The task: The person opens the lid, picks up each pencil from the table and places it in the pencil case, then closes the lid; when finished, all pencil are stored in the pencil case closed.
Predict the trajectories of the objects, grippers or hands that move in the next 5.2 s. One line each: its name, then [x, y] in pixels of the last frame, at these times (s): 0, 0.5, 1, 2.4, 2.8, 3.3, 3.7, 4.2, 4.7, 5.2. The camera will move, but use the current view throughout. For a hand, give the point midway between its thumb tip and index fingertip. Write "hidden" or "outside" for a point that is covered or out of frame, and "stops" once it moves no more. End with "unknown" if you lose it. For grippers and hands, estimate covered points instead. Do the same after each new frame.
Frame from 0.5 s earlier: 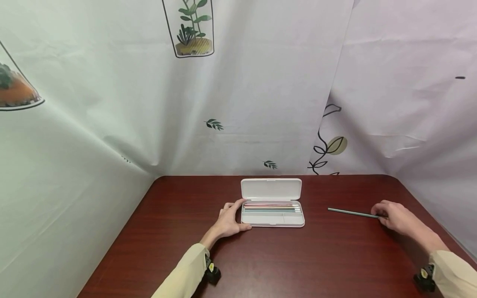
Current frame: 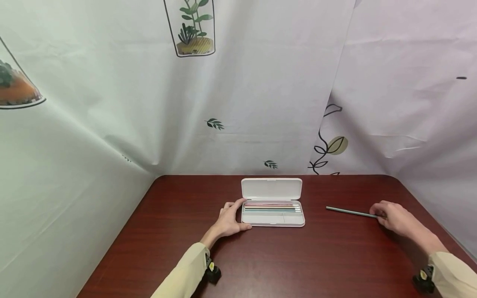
dark green pencil: [354, 213] [343, 208] [329, 206] [289, 203] [276, 202] [271, 203] stops
right hand: [376, 220] [365, 215] [349, 211] [306, 207] [297, 207] [288, 207] [285, 207] [285, 208] [291, 202] [306, 184]

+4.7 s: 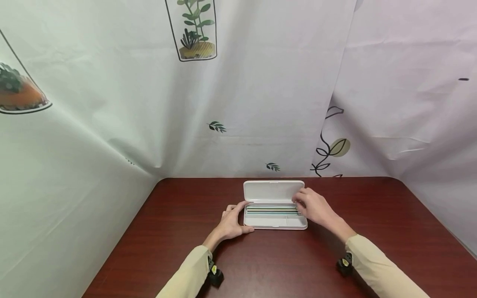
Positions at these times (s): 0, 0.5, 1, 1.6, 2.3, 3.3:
right hand: [294, 205] [309, 186] [304, 179] [295, 181] [295, 185] [298, 197]

